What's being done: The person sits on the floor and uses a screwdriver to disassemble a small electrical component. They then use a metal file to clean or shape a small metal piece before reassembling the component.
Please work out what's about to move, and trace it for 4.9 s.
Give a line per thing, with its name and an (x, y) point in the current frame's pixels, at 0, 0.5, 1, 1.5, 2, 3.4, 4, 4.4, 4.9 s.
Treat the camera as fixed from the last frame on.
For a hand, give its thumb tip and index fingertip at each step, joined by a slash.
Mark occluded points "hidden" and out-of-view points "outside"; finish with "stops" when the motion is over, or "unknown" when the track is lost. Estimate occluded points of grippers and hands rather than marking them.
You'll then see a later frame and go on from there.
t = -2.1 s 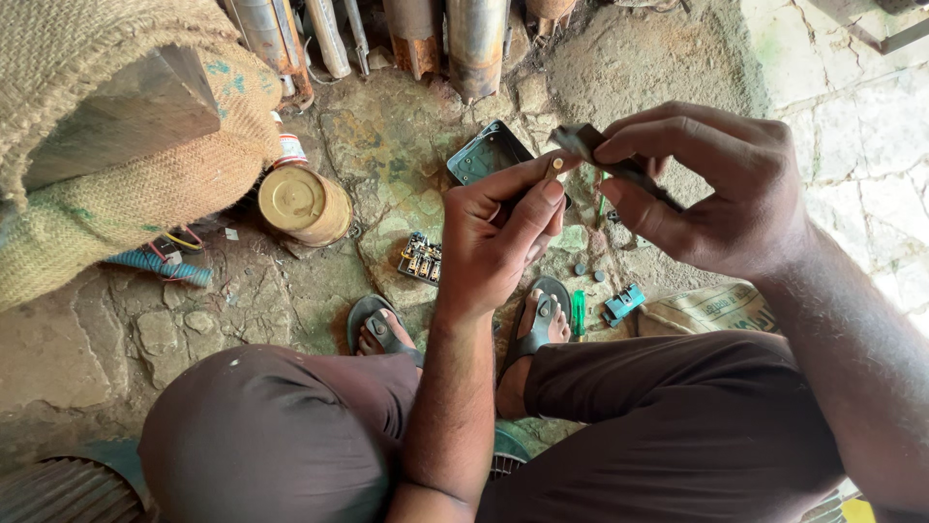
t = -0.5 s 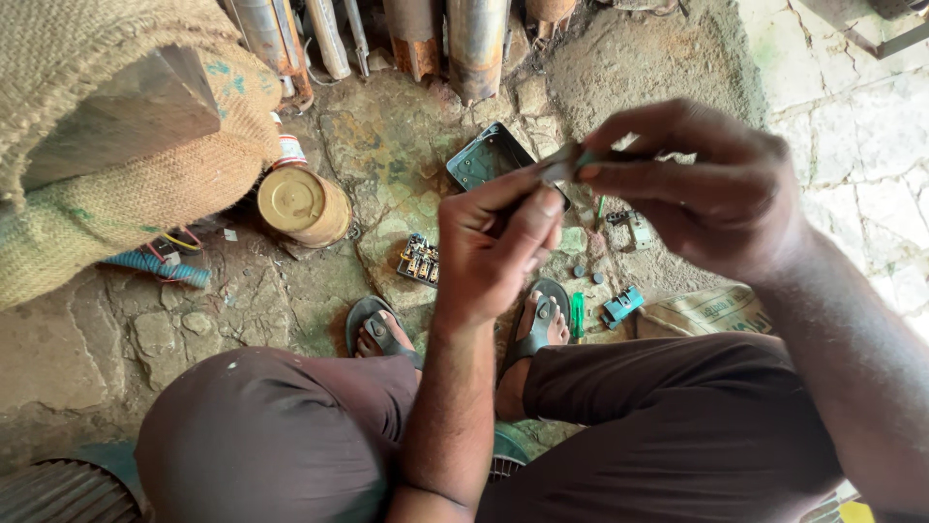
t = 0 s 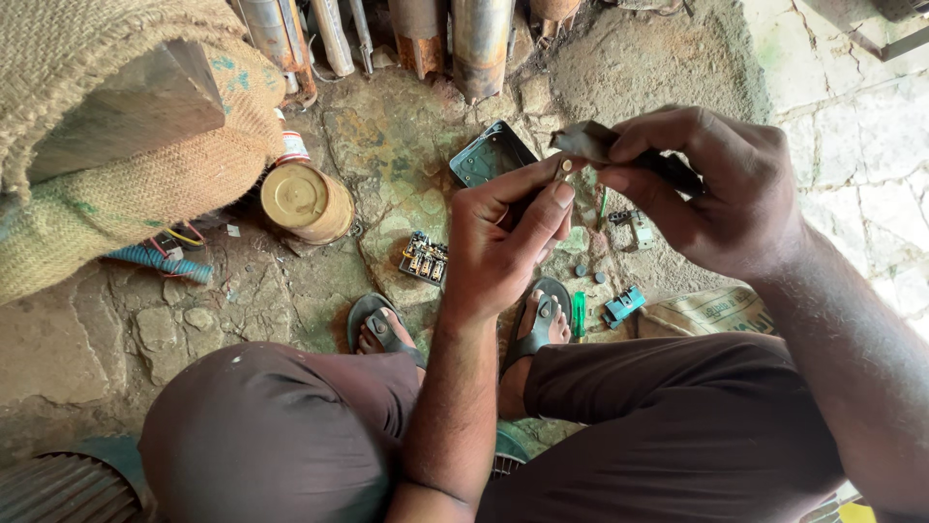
dark flat abrasive strip (file): (613, 148) (581, 162) (612, 148) (627, 144) (612, 150) (594, 158) (588, 157) (583, 151) (567, 152)
left hand: (562, 192)/(573, 158) (576, 200)/(590, 211) (488, 220)/(495, 237) (472, 239)/(467, 236) (485, 244)/(473, 219) (592, 204)/(598, 185) (586, 206)/(590, 194) (571, 200)/(575, 177) (577, 203)/(588, 197)
right hand: (612, 171)/(633, 156) (612, 176)/(605, 170) (630, 175)/(638, 161) (635, 164)/(647, 158) (629, 178)/(633, 162) (627, 186)/(613, 165) (628, 189)/(610, 166) (626, 189)/(608, 166) (610, 204)/(581, 168)

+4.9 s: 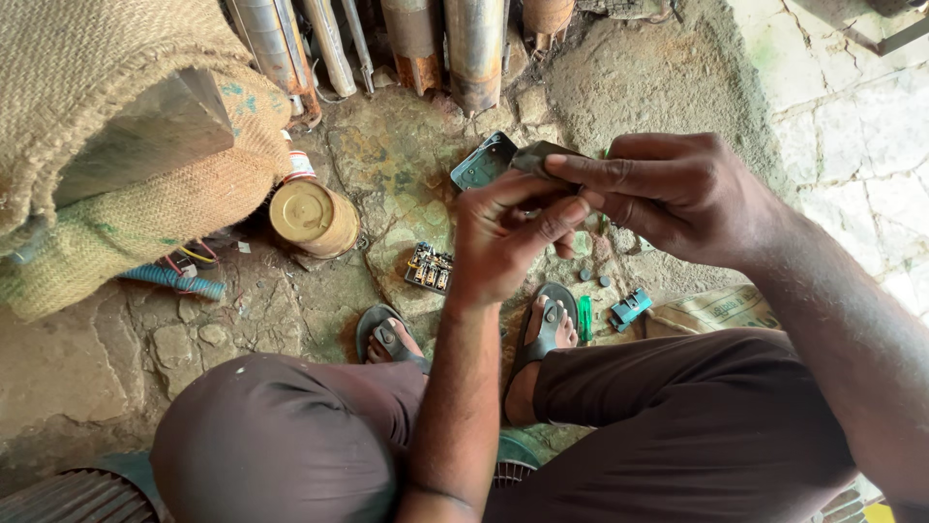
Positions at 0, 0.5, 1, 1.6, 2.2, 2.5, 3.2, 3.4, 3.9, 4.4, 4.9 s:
right hand: (593, 203)/(564, 170) (585, 205)/(553, 163) (588, 208)/(556, 169) (585, 214)/(554, 171) (586, 218)/(550, 164) (583, 222)/(548, 169) (583, 220)/(540, 162) stops

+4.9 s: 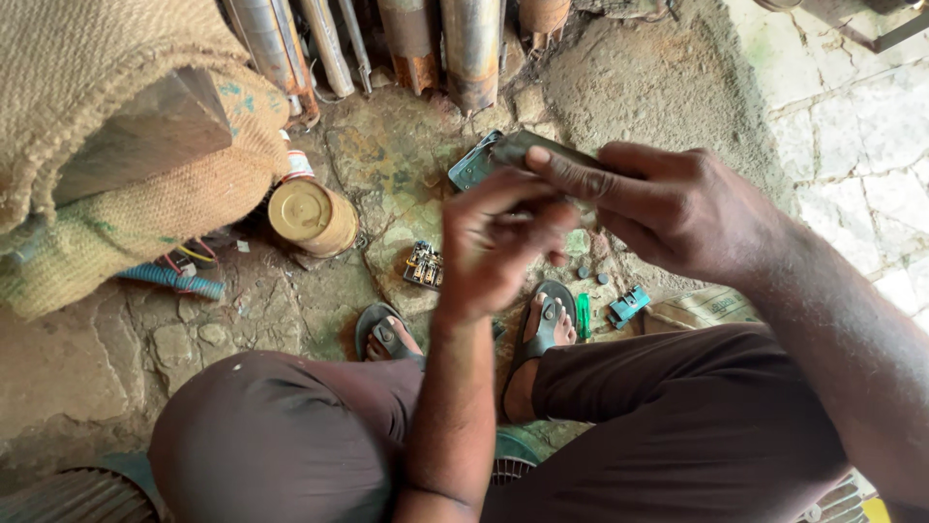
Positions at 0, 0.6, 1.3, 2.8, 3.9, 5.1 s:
dark flat abrasive strip (file): (540, 142) (567, 125) (571, 158) (555, 165) (557, 160) (575, 151)
small metal contact piece: hidden (542, 176) hidden hidden hidden (548, 195)
left hand: (554, 212)/(559, 199) (541, 212)/(535, 172) (536, 220)/(535, 193) (557, 230)/(556, 212) (545, 228)/(546, 207) (540, 229)/(538, 195)
right hand: (578, 222)/(540, 161) (628, 173)/(583, 141) (603, 202)/(560, 179) (594, 225)/(547, 183) (598, 218)/(554, 177) (639, 188)/(586, 169)

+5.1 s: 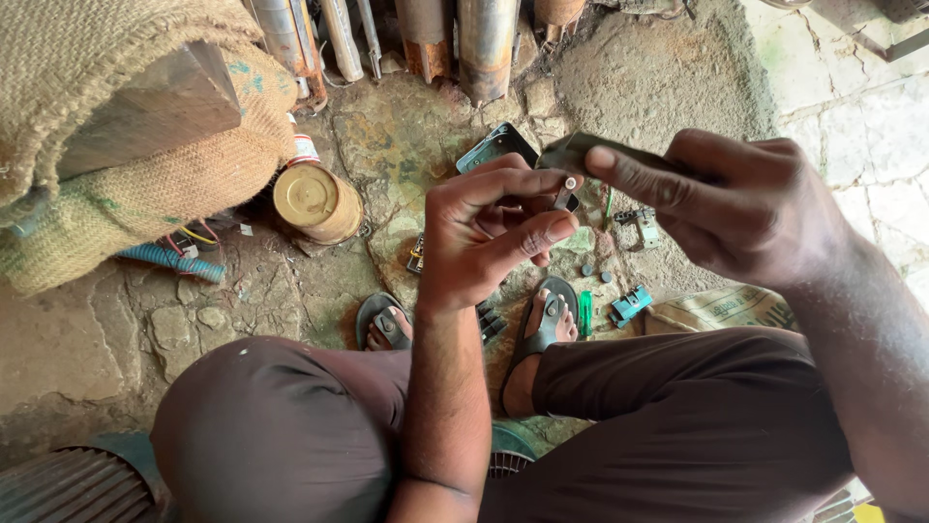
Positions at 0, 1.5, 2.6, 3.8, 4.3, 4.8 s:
dark flat abrasive strip (file): (595, 145) (584, 137) (569, 147) (633, 135) (611, 147) (606, 155)
small metal contact piece: (568, 189) (573, 178) hidden (586, 177) (593, 175) (600, 182)
left hand: (557, 223)/(557, 188) (569, 217)/(565, 176) (578, 224)/(579, 199) (583, 212)/(582, 169) (593, 212)/(590, 166) (593, 211)/(590, 169)
right hand: (657, 186)/(607, 164) (633, 182)/(588, 148) (620, 188)/(575, 163) (648, 147)/(653, 133) (629, 164)/(636, 150) (617, 167)/(629, 153)

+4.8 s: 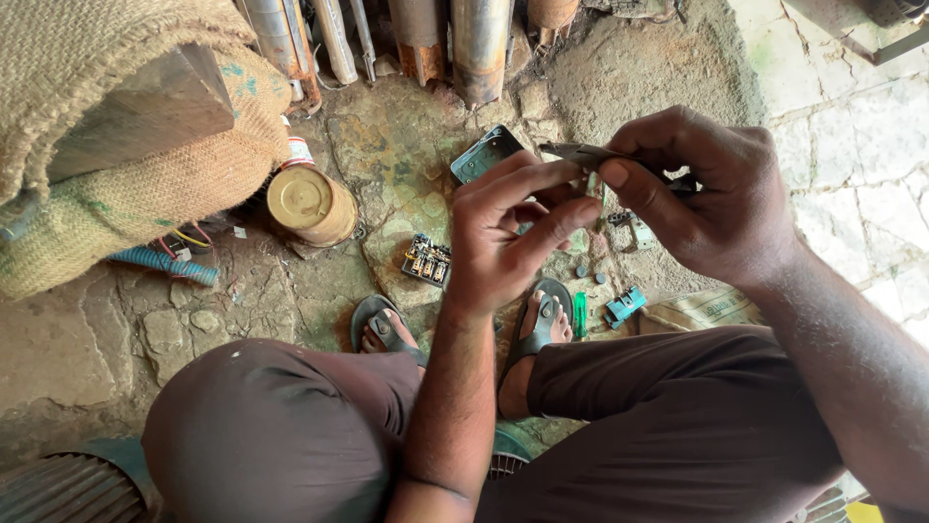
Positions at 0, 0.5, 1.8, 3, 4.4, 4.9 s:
dark flat abrasive strip (file): (598, 155) (595, 160) (604, 152) (601, 168) (668, 112) (636, 125)
small metal contact piece: (592, 182) (592, 181) (577, 172) (567, 184) hidden hidden
left hand: (586, 211)/(582, 169) (586, 211)/(585, 178) (574, 211)/(570, 169) (573, 215)/(573, 189) (491, 226)/(482, 221) (539, 164)/(530, 139)
right hand: (609, 167)/(621, 153) (607, 170)/(619, 156) (627, 156)/(635, 152) (614, 161)/(624, 162) (673, 123)/(695, 102) (656, 134)/(658, 128)

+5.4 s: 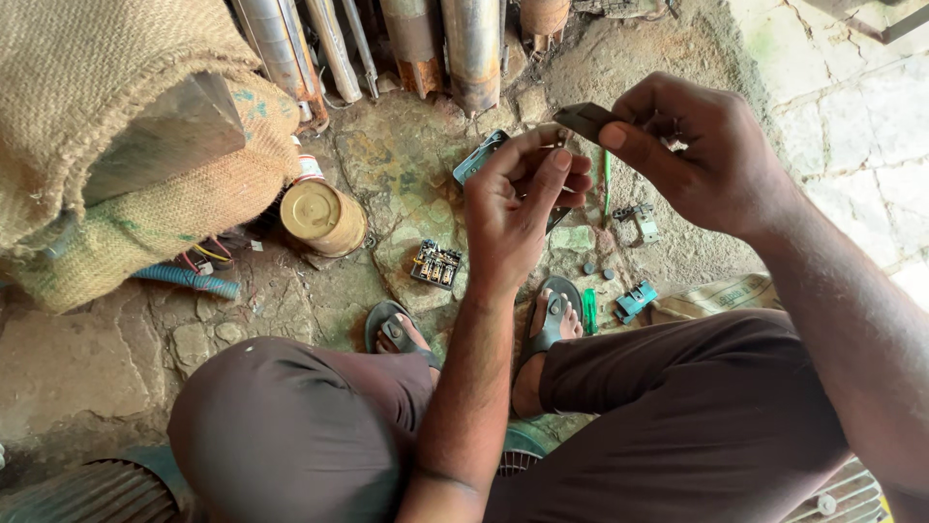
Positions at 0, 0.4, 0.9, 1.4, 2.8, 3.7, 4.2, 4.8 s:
dark flat abrasive strip (file): (595, 123) (574, 128) (577, 127) (573, 136) (595, 119) (568, 170) (580, 164) (578, 172)
small metal contact piece: (560, 145) hidden hidden hidden (579, 157) hidden hidden hidden
left hand: (559, 161)/(567, 142) (574, 177)/(584, 159) (578, 187)/(586, 163) (578, 190)/(580, 165) (574, 188)/(573, 152) (577, 200)/(585, 196) (587, 203)/(595, 202) (582, 210)/(592, 194)
right hand: (614, 139)/(622, 130) (587, 141)/(602, 129) (593, 142)/(605, 136) (588, 148)/(609, 146) (619, 141)/(631, 118) (584, 171)/(600, 158) (593, 171)/(609, 158) (592, 176)/(604, 165)

